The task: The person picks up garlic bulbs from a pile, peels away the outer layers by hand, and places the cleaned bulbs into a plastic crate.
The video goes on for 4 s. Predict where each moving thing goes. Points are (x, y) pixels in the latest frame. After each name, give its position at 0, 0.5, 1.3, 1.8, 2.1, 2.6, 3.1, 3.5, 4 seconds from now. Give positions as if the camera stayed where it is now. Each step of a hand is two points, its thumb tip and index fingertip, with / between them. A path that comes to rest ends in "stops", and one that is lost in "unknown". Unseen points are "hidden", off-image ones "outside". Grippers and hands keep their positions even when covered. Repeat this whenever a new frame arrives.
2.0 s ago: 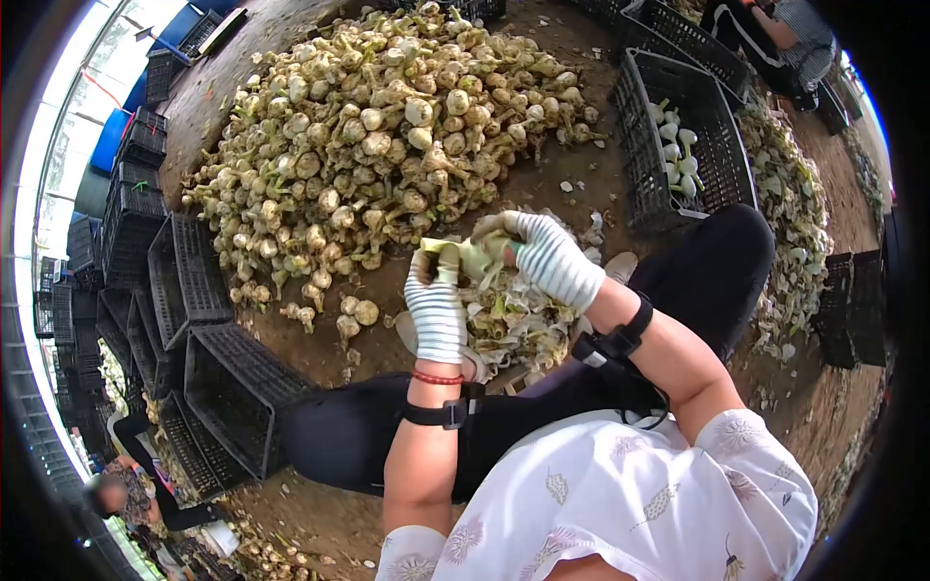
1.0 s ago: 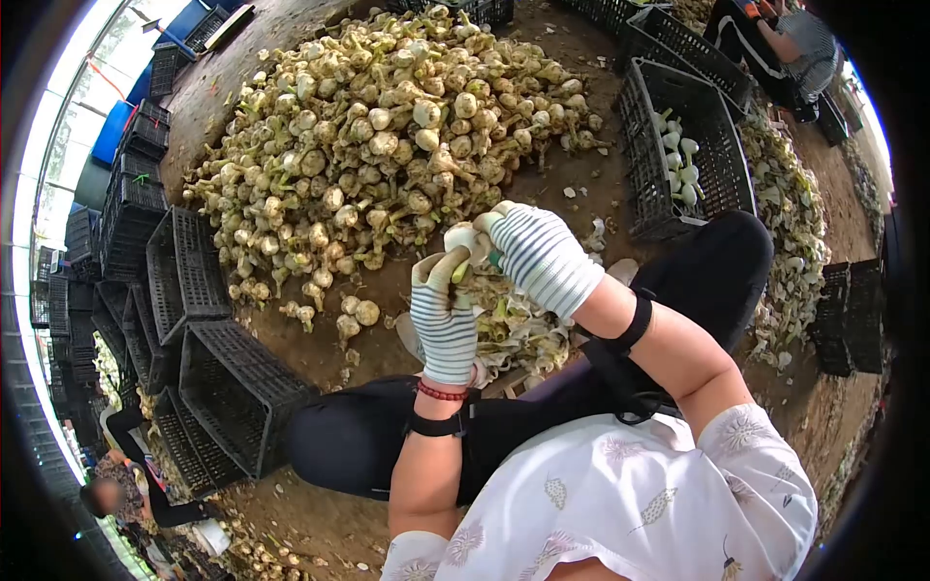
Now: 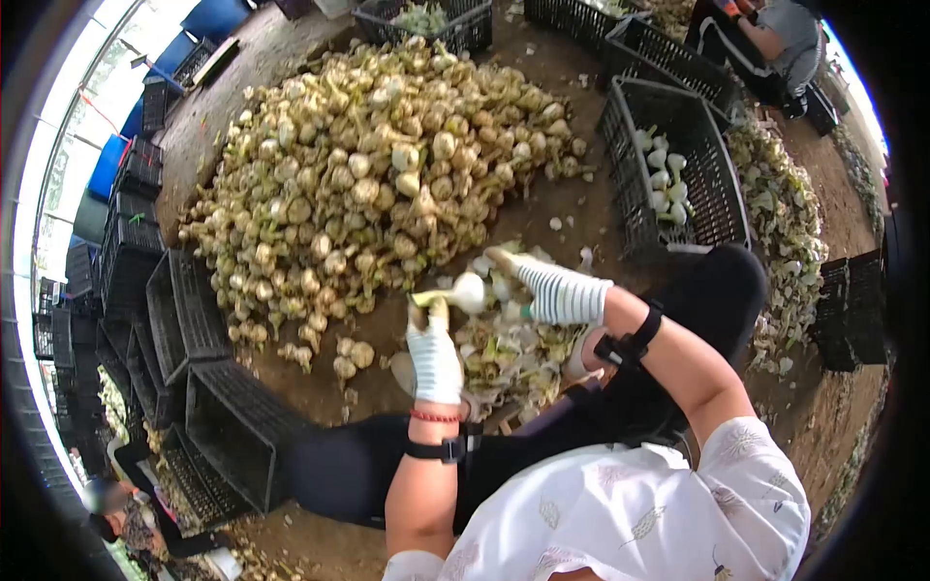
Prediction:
garlic bulb: hidden hidden (493, 199) (426, 297) (432, 310) (442, 302) (461, 315) (459, 333) (469, 311)
left hand: (437, 299)/(441, 292) (446, 292)/(441, 282) (464, 269)/(467, 263) (453, 310)/(399, 289) (464, 327)/(406, 299) (464, 323)/(420, 292) (447, 305)/(441, 299) (442, 332)/(440, 327) (467, 336)/(464, 322)
right hand: (504, 311)/(488, 254) (502, 29)/(494, 27) (496, 208)/(496, 186) (428, 275)/(425, 267) (434, 288)/(432, 284) (468, 286)/(459, 279) (482, 323)/(467, 312) (522, 253)/(521, 250) (482, 293)/(487, 286)

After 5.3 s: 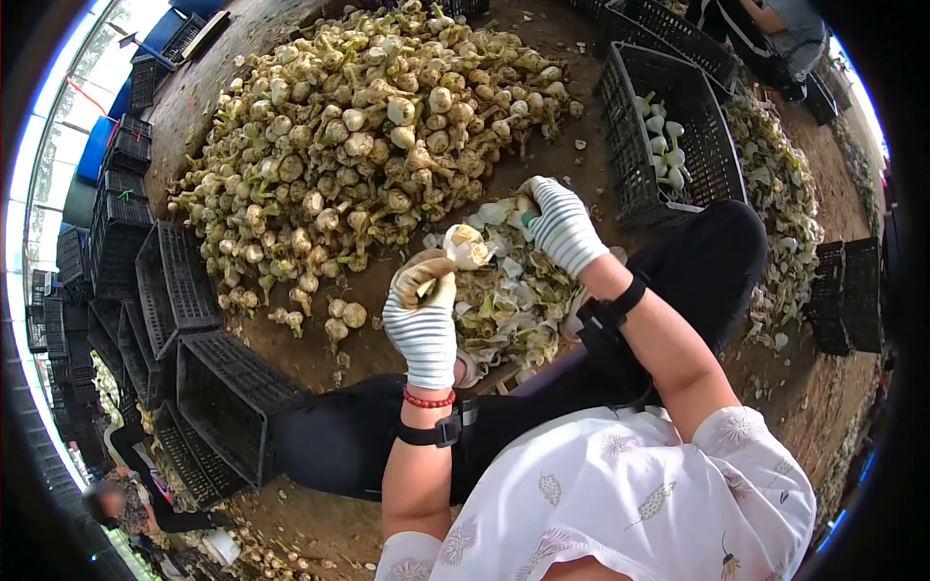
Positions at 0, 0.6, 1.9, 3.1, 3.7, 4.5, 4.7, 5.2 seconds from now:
garlic bulb: (465, 247) (466, 244) (455, 244) (445, 232) (488, 253) hidden hidden hidden
heap of garlic peels: (511, 290) (511, 290) (511, 290) (511, 290) (511, 290) (511, 290) (510, 282) (499, 312)
left hand: (451, 271)/(446, 263) (444, 266)/(437, 262) (431, 266)/(429, 267) (411, 257)/(401, 250) (444, 264)/(426, 242) (443, 263)/(432, 252) (476, 253)/(460, 236) (560, 298)/(557, 268)
right hand: (526, 204)/(526, 198) (530, 222)/(522, 210) (487, 245)/(483, 240) (521, 253)/(500, 237) (490, 268)/(469, 237) (808, 169)/(813, 113) (785, 212)/(784, 198) (589, 83)/(577, 71)

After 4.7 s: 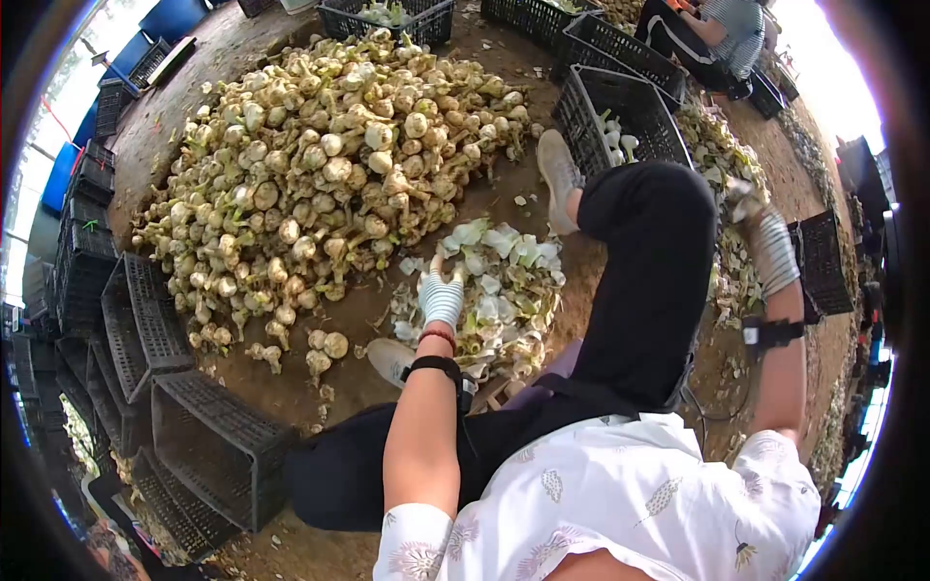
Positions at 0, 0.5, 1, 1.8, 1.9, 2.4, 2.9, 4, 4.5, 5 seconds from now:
garlic bulb: hidden hidden hidden (410, 307) (415, 310) (418, 283) (428, 286) (430, 301) (424, 296) (447, 278)
heap of garlic peels: (491, 298) (480, 324) (499, 337) stops
left hand: (457, 271)/(440, 257) (537, 310)/(531, 282) (484, 209)/(474, 192) (435, 315)/(383, 284) (444, 321)/(395, 293) (442, 292)/(398, 273) (448, 301)/(409, 272) (400, 302)/(419, 282) (399, 299)/(403, 297) (442, 297)/(434, 283)
right hand: (742, 198)/(739, 187) (558, 104)/(546, 94) (497, 119)/(498, 114) (441, 274)/(419, 267) (426, 298)/(417, 277) (454, 257)/(445, 245) (439, 265)/(428, 265) (466, 292)/(446, 286) (500, 272)/(485, 265) (471, 267)/(467, 252)

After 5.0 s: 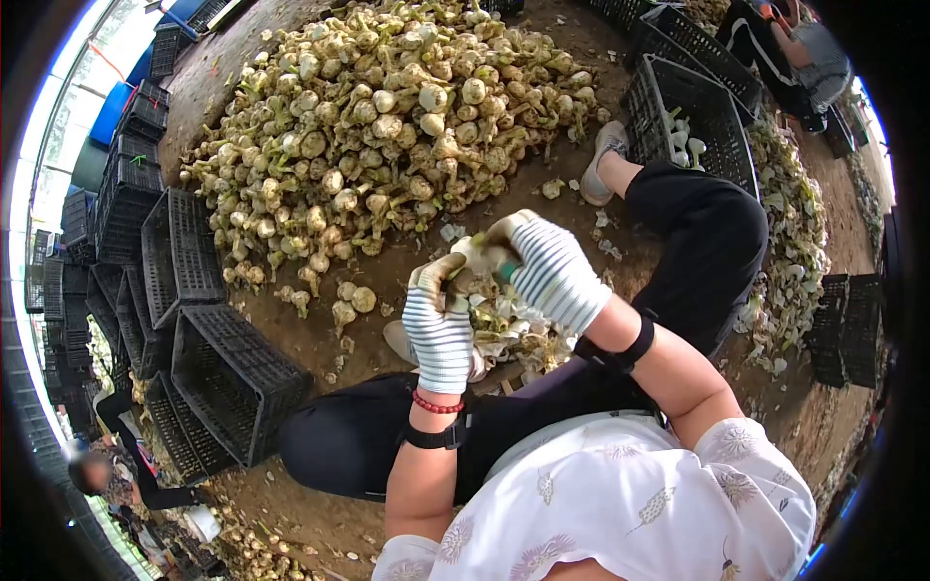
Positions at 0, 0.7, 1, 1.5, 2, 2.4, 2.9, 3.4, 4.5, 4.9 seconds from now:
garlic bulb: (472, 257) (481, 244) (480, 248) (456, 269) (444, 284) (445, 310) (463, 309) hidden (462, 307) (450, 310)
small garlic bulb: (552, 189) (552, 189) (552, 189) (552, 196) (460, 249) (454, 265) (468, 264) (489, 251) (479, 265) (456, 265)
left hand: (464, 276)/(457, 260) (472, 265)/(467, 253) (458, 259)/(452, 251) (447, 242)/(444, 244) (474, 263)/(444, 236) (471, 285)/(440, 251) (450, 270)/(449, 250) (486, 255)/(470, 240) (466, 283)/(462, 277) (431, 280)/(436, 273)
right hand: (499, 250)/(498, 233) (507, 234)/(506, 224) (538, 250)/(520, 236) (563, 197)/(560, 183) (474, 232)/(464, 234) (468, 248)/(455, 261) (492, 257)/(480, 250) (514, 245)/(505, 238) (552, 236)/(556, 226) (515, 249)/(508, 244)

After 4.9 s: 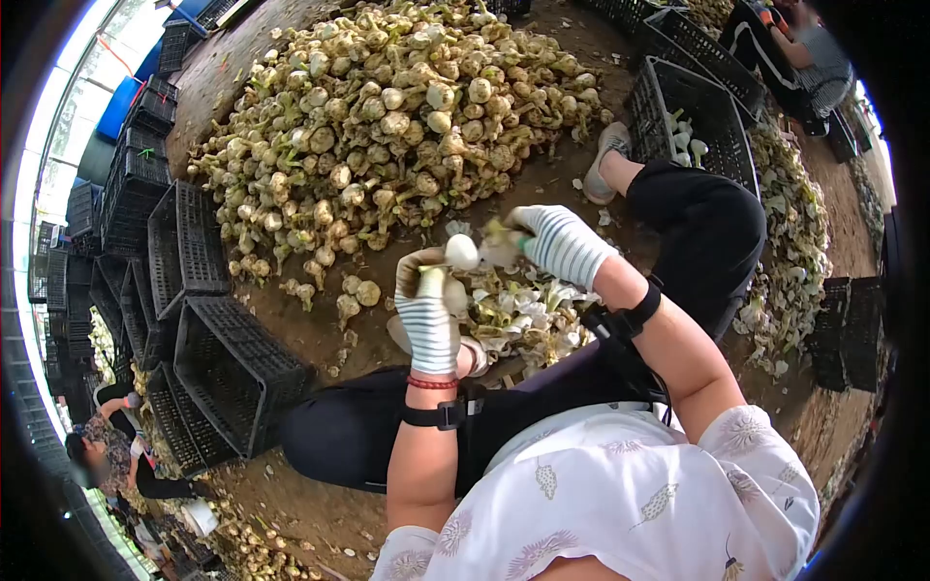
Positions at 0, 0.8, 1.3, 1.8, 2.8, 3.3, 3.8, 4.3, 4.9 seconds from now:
garlic bulb: hidden hidden (497, 156) (458, 230) (462, 247) (469, 241) (467, 245) (466, 247) (472, 256)
left hand: (435, 266)/(441, 260) (452, 240)/(446, 228) (469, 236)/(465, 229) (483, 242)/(444, 211) (474, 258)/(446, 227) (489, 262)/(447, 227) (484, 265)/(445, 229) (470, 262)/(442, 232) (461, 240)/(459, 237)
right hand: (518, 239)/(511, 235) outside/(515, 2) (499, 169)/(504, 143) (481, 214)/(473, 211) (495, 233)/(482, 231) (480, 223)/(473, 224) (483, 230)/(475, 232) (492, 238)/(477, 228) (499, 261)/(490, 253)

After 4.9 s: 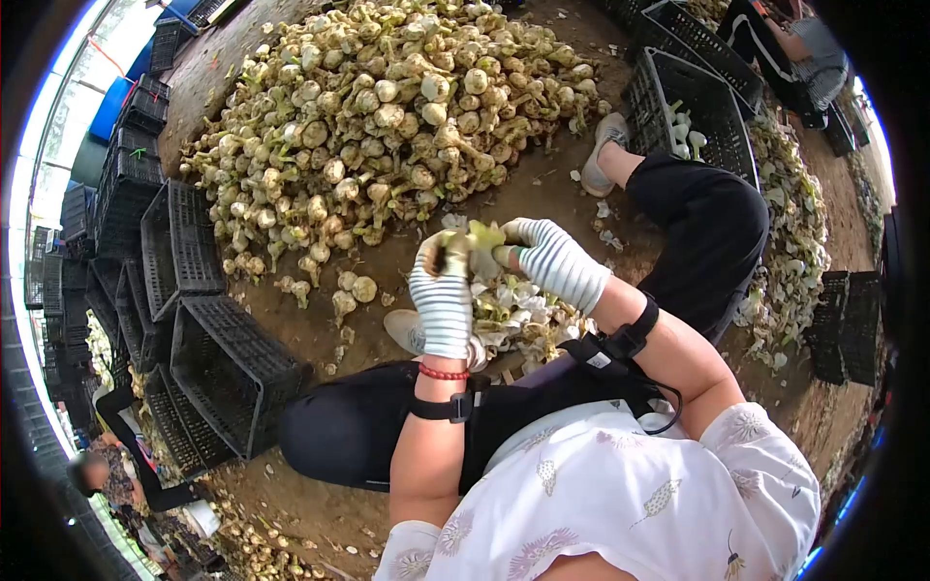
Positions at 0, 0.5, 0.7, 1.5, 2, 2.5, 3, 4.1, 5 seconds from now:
garlic bulb: (471, 251) (457, 236) (455, 234) (465, 232) (436, 239) (437, 245) (442, 247) (436, 264) (442, 274)
garlic bulb: hidden hidden hidden hidden hidden hidden hidden (481, 159) (453, 233)
left hand: (460, 236)/(458, 232) (441, 249)/(443, 244) (461, 255)/(454, 246) (438, 257)/(437, 245) (424, 246)/(422, 230) (428, 250)/(418, 234) (431, 249)/(422, 237) (410, 242)/(416, 229) (479, 256)/(437, 231)
right hand: (499, 256)/(490, 248) (511, 242)/(506, 216) (484, 242)/(482, 228) (522, 236)/(522, 225) (457, 257)/(450, 228) (466, 250)/(461, 237) (467, 254)/(468, 234) (478, 162)/(486, 151) (474, 223)/(450, 203)

